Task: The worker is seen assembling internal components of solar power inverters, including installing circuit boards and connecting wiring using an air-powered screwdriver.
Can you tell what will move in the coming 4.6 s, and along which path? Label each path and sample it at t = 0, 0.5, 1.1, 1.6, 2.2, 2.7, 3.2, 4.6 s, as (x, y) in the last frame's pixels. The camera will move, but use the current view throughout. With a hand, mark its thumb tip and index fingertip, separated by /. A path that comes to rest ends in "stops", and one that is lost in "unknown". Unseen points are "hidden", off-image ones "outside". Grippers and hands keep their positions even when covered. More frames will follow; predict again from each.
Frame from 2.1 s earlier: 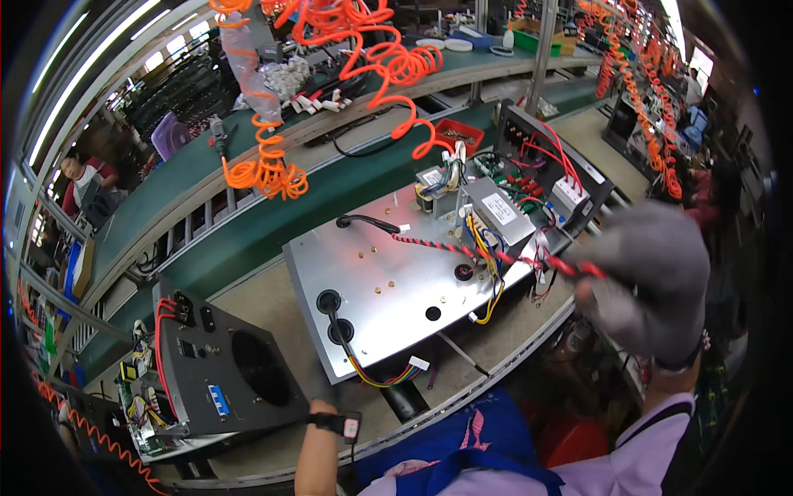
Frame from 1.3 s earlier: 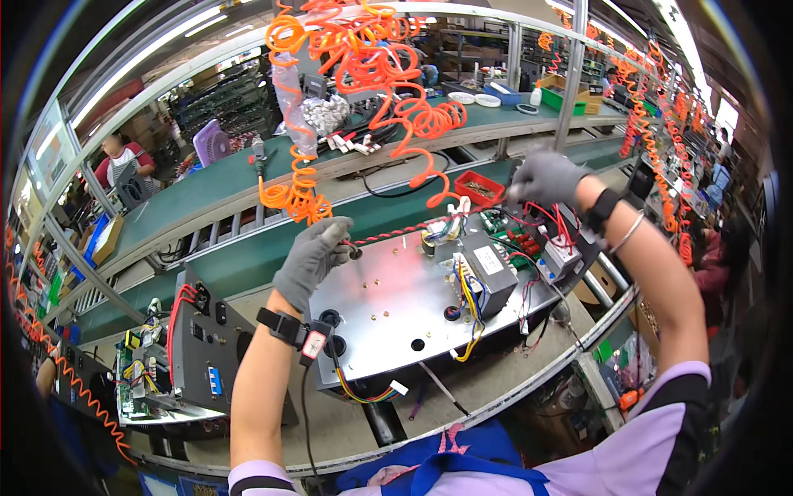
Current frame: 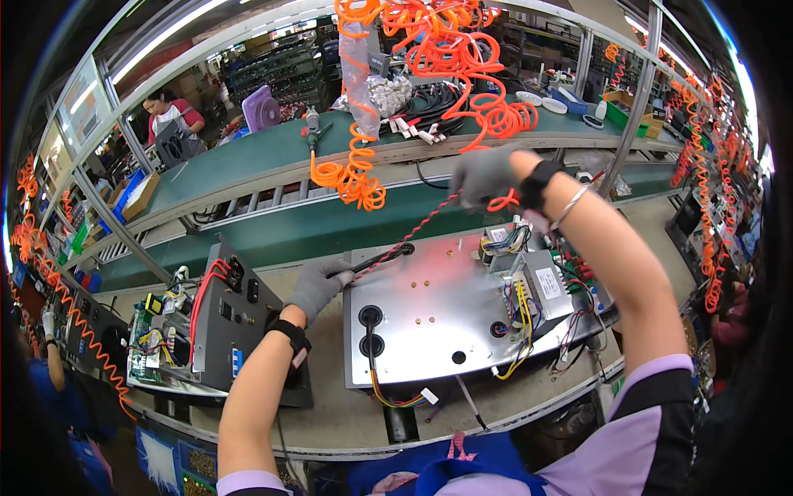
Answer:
red and black twisted wire: (411, 233) (435, 286) (392, 286) (448, 310) hidden hidden (462, 282) hidden
black cable with white connector: (375, 259) (384, 260) (384, 274) (385, 264) (346, 261) (347, 273) (346, 282) hidden
left hand: (351, 274)/(353, 267) (356, 269)/(359, 260) (366, 287)/(373, 266) (378, 270)/(379, 263) (382, 278)/(384, 267) (400, 284)/(400, 261) (416, 295)/(400, 255) (479, 304)/(477, 271)
right hand: (478, 209)/(468, 201) (550, 223)/(554, 214) (414, 290)/(400, 271) (410, 280)/(411, 270) (431, 275)/(422, 260) (431, 298)/(419, 253) (400, 385)/(398, 365) (630, 491)/outside

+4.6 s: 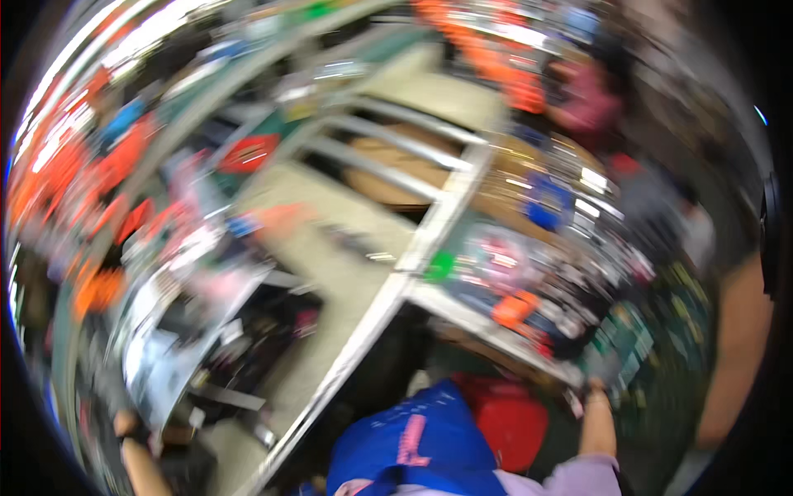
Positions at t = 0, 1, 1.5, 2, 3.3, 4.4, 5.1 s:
green circuit board: (619, 341) (620, 323) (620, 314) (615, 334) hidden hidden hidden
left hand: (129, 355)/(110, 337) outside outside outside outside outside outside
right hand: (576, 346)/(595, 341) (428, 365)/(437, 345) (624, 322)/(637, 318) (596, 347)/(605, 343) outside outside outside

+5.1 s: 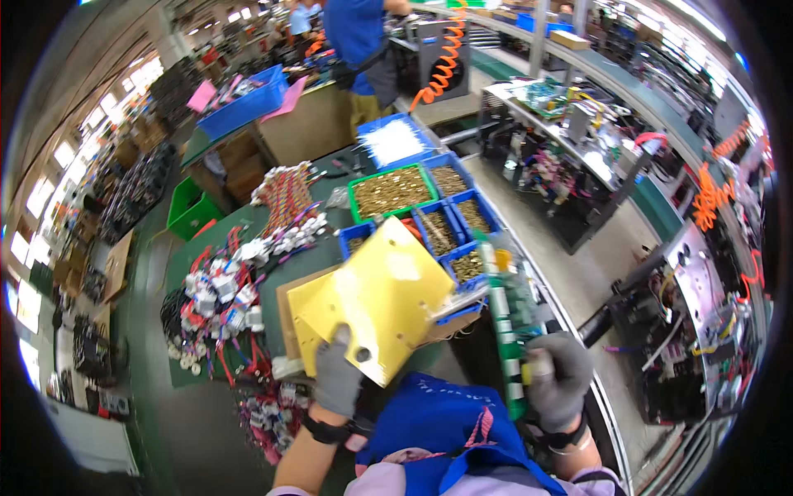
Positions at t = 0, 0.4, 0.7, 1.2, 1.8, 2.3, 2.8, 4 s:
green circuit board: (513, 325) (486, 323) (501, 311) (552, 317) (531, 353) (616, 322) (607, 350) (474, 396)
yellow insulation sheet with holes: (378, 300) (523, 302) (531, 255) (546, 241) (427, 303) (463, 374) (468, 282) (525, 349)
left hand: (345, 323)/(352, 314) (435, 352)/(446, 333) (443, 342)/(457, 330) (449, 333)/(469, 317) (440, 281)/(441, 285) (425, 312)/(438, 318) (426, 271)/(427, 275) (519, 330)/(508, 350)
right hand: (535, 351)/(535, 354) (467, 403)/(469, 392) (501, 385)/(520, 376) (609, 373)/(624, 370) (607, 380)/(623, 373) (669, 353)/(684, 345) (671, 375)/(685, 371) (516, 442)/(518, 429)

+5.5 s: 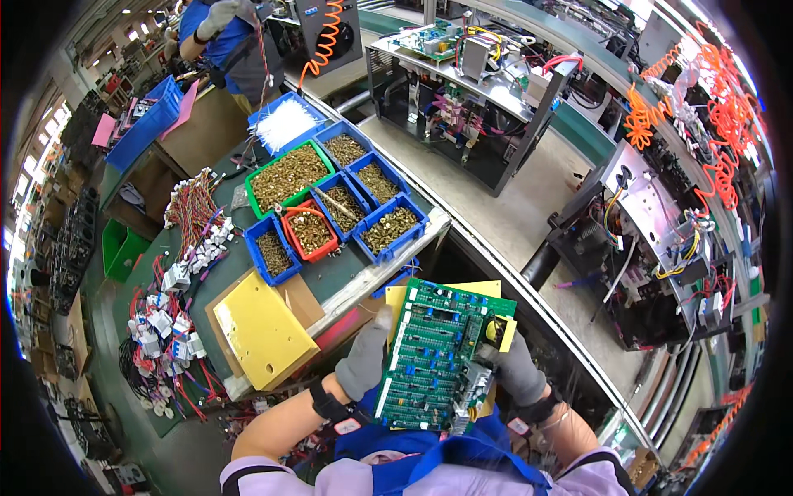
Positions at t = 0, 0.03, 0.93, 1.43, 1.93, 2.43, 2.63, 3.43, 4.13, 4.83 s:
green circuit board: (440, 356) (440, 355) (462, 368) (457, 368) (447, 370) (448, 364) (467, 364) (547, 370) (557, 337) (616, 226)
yellow insulation sheet with holes: (446, 289) (445, 286) (421, 304) (406, 314) (460, 299) (476, 299) (494, 299) (593, 324) hidden hidden
left hand: (385, 308)/(420, 312) (386, 307)/(420, 310) (434, 333)/(459, 333) (429, 330)/(417, 281) (426, 336)/(414, 294) (426, 322)/(432, 267) (448, 317)/(455, 269) (523, 362)/(527, 343) (535, 323)/(533, 311) (598, 198)/(596, 194)
right hand: (477, 352)/(477, 320) (478, 350)/(477, 317) (501, 359)/(496, 319) (489, 367)/(482, 335) (479, 366)/(467, 349) (481, 371)/(471, 351) (497, 370)/(493, 347) (571, 381)/(568, 357) (592, 343)/(587, 319) (647, 248)/(642, 228)

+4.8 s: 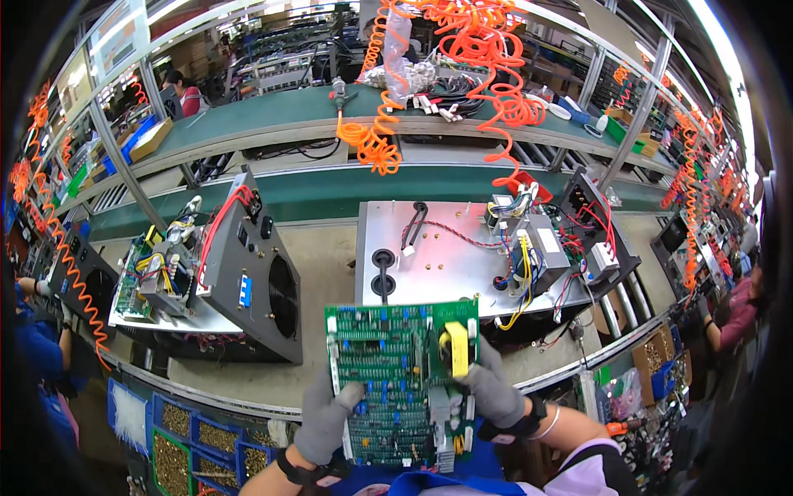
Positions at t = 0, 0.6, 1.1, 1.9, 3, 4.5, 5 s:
green circuit board: (403, 382) (490, 253) (458, 199) (422, 178) (414, 233) (419, 239) (421, 235)
left hand: (358, 383)/(357, 360) (396, 251)/(394, 231) (405, 201)/(389, 183) (378, 219)/(381, 213) (395, 324)/(384, 284) (407, 326)/(396, 312) (408, 327)/(394, 311)
right hand: (459, 367)/(442, 332) (440, 201)/(429, 134) (428, 184)/(414, 154) (433, 161)/(420, 160) (431, 228)/(420, 222) (430, 225)/(422, 222) (430, 230)/(426, 209)

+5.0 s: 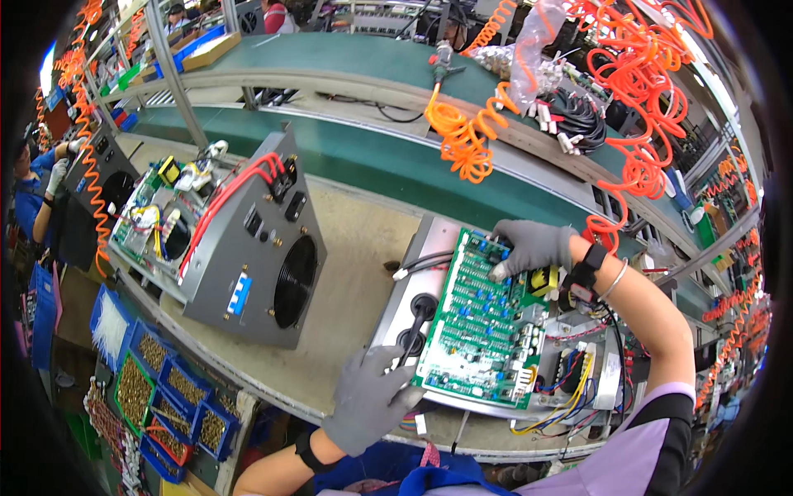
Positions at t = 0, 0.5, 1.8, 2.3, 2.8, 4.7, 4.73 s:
left hand: (419, 393)/(411, 372) (410, 400)/(407, 375) (418, 400)/(409, 374) (419, 387)/(411, 359) (214, 391)/(208, 385) (460, 476)/(460, 476) (471, 479)/(470, 480)
right hand: (494, 281)/(498, 246) (492, 286)/(498, 258) (495, 289)/(506, 262) (506, 279)/(508, 248) outside/(490, 428) outside outside

